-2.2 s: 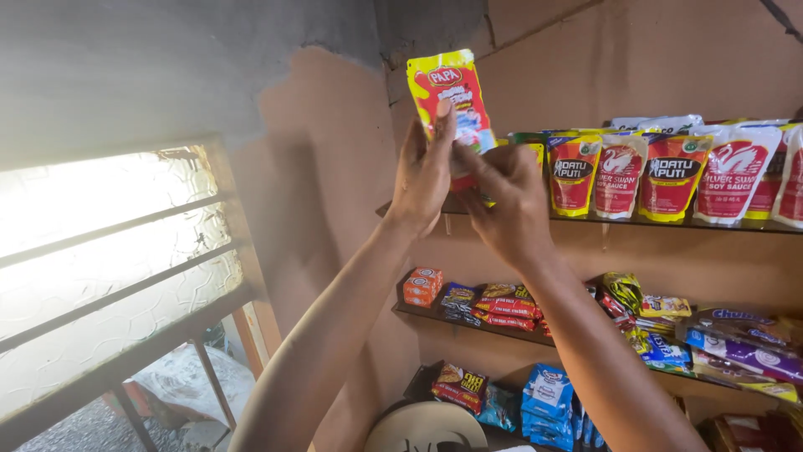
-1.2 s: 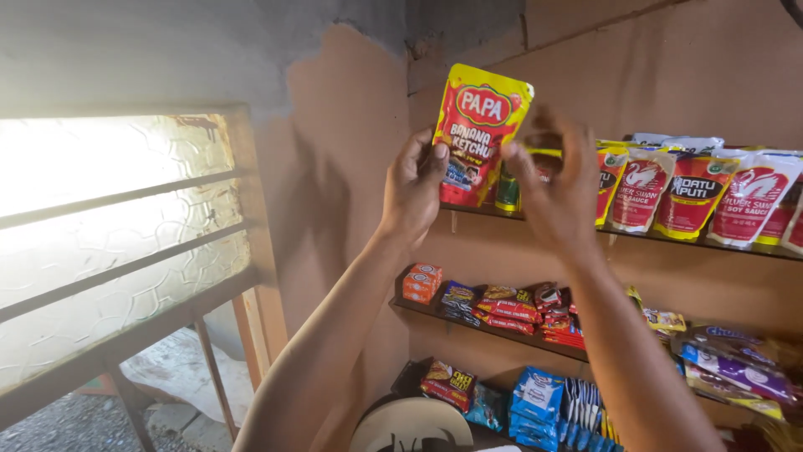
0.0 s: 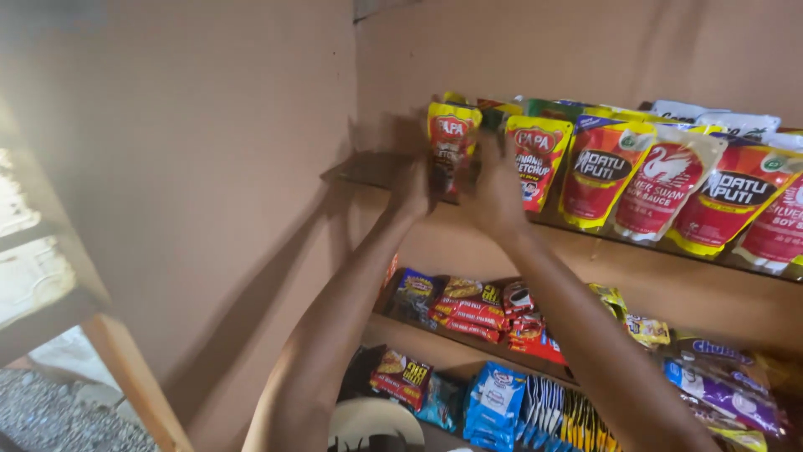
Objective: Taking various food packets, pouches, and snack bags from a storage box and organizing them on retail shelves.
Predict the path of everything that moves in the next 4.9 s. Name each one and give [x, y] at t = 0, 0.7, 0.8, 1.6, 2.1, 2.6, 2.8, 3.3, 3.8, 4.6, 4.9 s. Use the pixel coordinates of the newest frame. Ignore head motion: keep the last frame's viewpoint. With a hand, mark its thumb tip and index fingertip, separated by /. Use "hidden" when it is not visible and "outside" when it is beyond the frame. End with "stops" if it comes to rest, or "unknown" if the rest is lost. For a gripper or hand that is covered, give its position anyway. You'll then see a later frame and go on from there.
yellow Silver Swan patis pouch: hidden hidden hidden hidden outside outside outside outside [426, 439] [624, 100] [670, 35]
left hand: [449, 175]/[442, 159] [436, 177]/[414, 140] [439, 176]/[420, 145] [428, 388]/[420, 369] outside outside outside outside [424, 434]/[419, 425] [673, 86]/[658, 46] [671, 3]/outside
right hand: [465, 170]/[470, 137] [453, 190]/[445, 178] [453, 186]/[441, 175] [463, 409]/[461, 397] outside outside outside outside outside [581, 218]/[625, 174] [615, 176]/[673, 114]

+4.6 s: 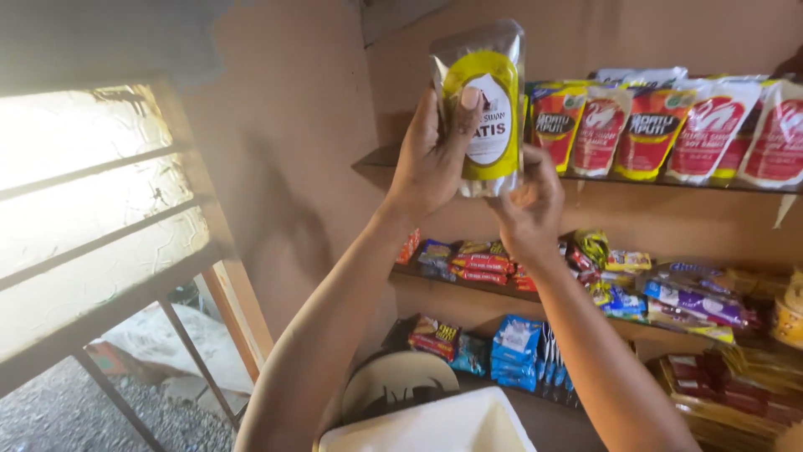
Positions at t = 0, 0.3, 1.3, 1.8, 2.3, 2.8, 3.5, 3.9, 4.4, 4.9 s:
yellow Silver Swan patis pouch: [483, 113] [492, 76] [449, 108] [430, 95] [436, 150] [436, 164] [425, 186] stops
left hand: [476, 105]/[477, 85] [468, 67]/[453, 46] [449, 112]/[452, 99] [450, 128]/[420, 91] [451, 174]/[439, 158] [446, 195]/[432, 177] [427, 204]/[406, 181] [445, 409]/[437, 384] outside outside
right hand: [481, 187]/[502, 156] [488, 157]/[499, 117] [469, 89]/[491, 70] [448, 65]/[461, 68] [452, 122]/[455, 118] [459, 204]/[449, 193] [455, 239]/[446, 228] [489, 430]/[484, 419] outside outside

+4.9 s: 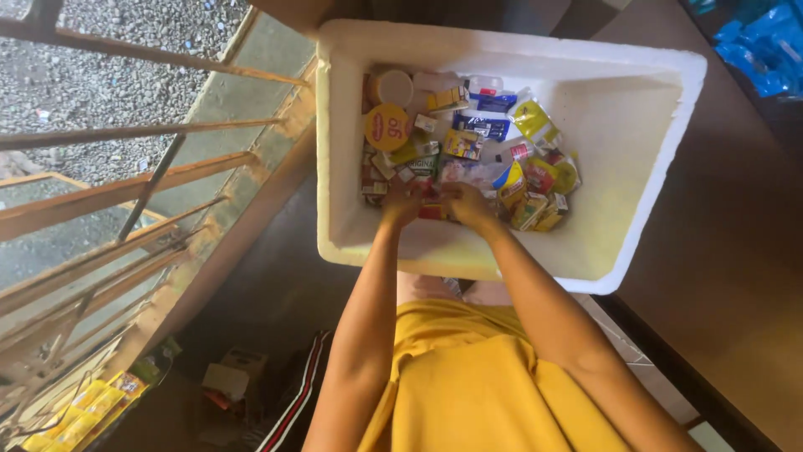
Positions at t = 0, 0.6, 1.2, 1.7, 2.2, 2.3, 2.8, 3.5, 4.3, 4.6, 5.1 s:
green Del Monte tomato sauce pouch: [424, 172] [428, 203] [441, 169] hidden hidden hidden hidden hidden hidden hidden hidden
left hand: [419, 185]/[395, 162] [430, 190]/[414, 178] [437, 197]/[436, 187] unknown
right hand: [444, 198]/[439, 190] [431, 208]/[437, 195] [459, 182]/[450, 179] unknown

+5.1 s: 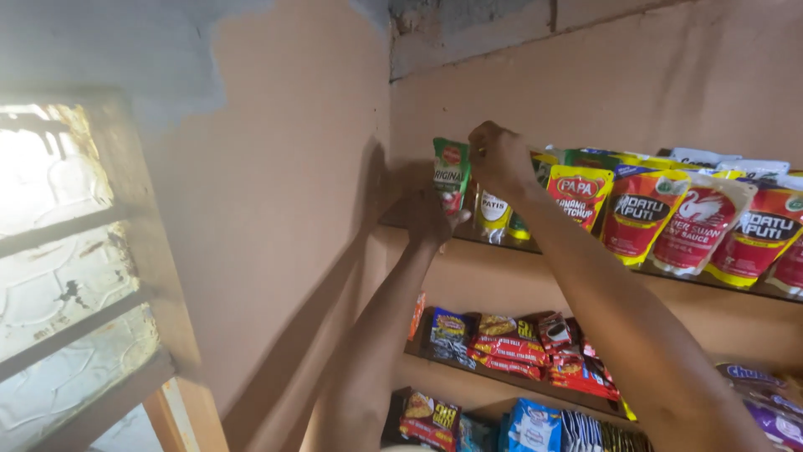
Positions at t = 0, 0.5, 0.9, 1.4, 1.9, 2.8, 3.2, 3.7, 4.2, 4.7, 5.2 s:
green Del Monte tomato sauce pouch: [450, 177] [477, 198] stops
yellow Silver Swan patis pouch: outside outside outside outside outside outside outside outside [449, 353] [490, 116] [499, 118]
left hand: [469, 213]/[436, 185] [448, 227]/[432, 206] outside outside outside outside outside outside [443, 345]/[448, 334] [562, 104]/[549, 101] [557, 69]/[542, 83]
right hand: [475, 143]/[475, 135] [474, 218]/[471, 206] [433, 447]/[429, 436] outside outside outside outside outside [469, 421]/[457, 400] [576, 243]/[603, 211] [568, 254]/[577, 181]

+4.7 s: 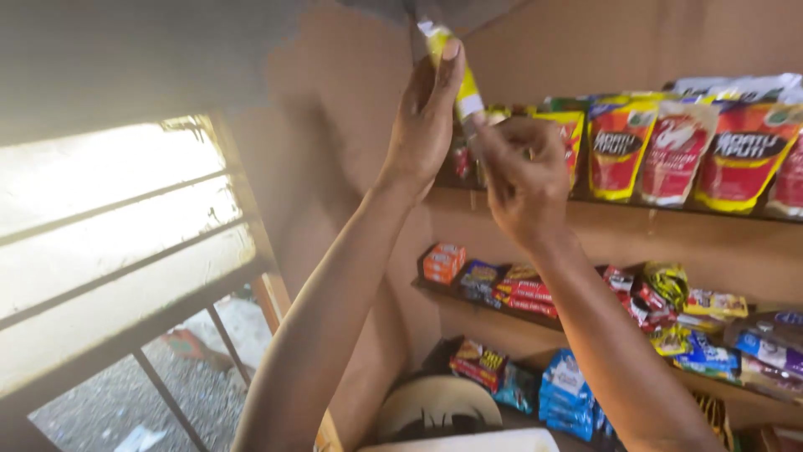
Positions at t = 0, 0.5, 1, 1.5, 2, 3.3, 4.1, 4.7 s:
yellow Silver Swan patis pouch: [454, 78] [462, 75] [438, 68] [443, 73] [456, 154] hidden hidden hidden
left hand: [450, 54]/[463, 54] [436, 32]/[460, 42] [425, 62]/[437, 58] [477, 100]/[445, 80] [479, 168]/[452, 148] [465, 266]/[449, 244] outside outside
right hand: [492, 151]/[488, 120] [467, 153]/[480, 105] [445, 143]/[468, 89] [466, 120]/[473, 82] [495, 186]/[491, 169] [503, 277]/[495, 267] outside outside

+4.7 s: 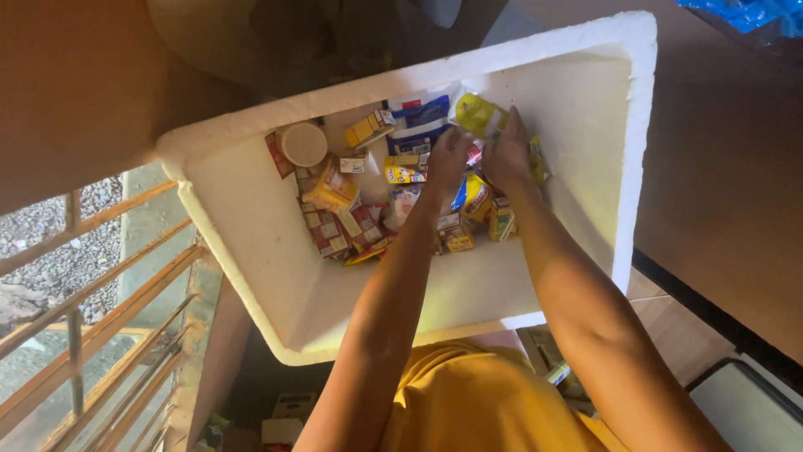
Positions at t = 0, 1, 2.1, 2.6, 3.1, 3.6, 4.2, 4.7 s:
yellow Silver Swan patis pouch: [478, 116] [489, 282] hidden hidden hidden hidden hidden hidden
left hand: [469, 133]/[468, 128] [462, 203]/[507, 144] unknown
right hand: [490, 142]/[513, 104] [499, 256]/[474, 223] unknown

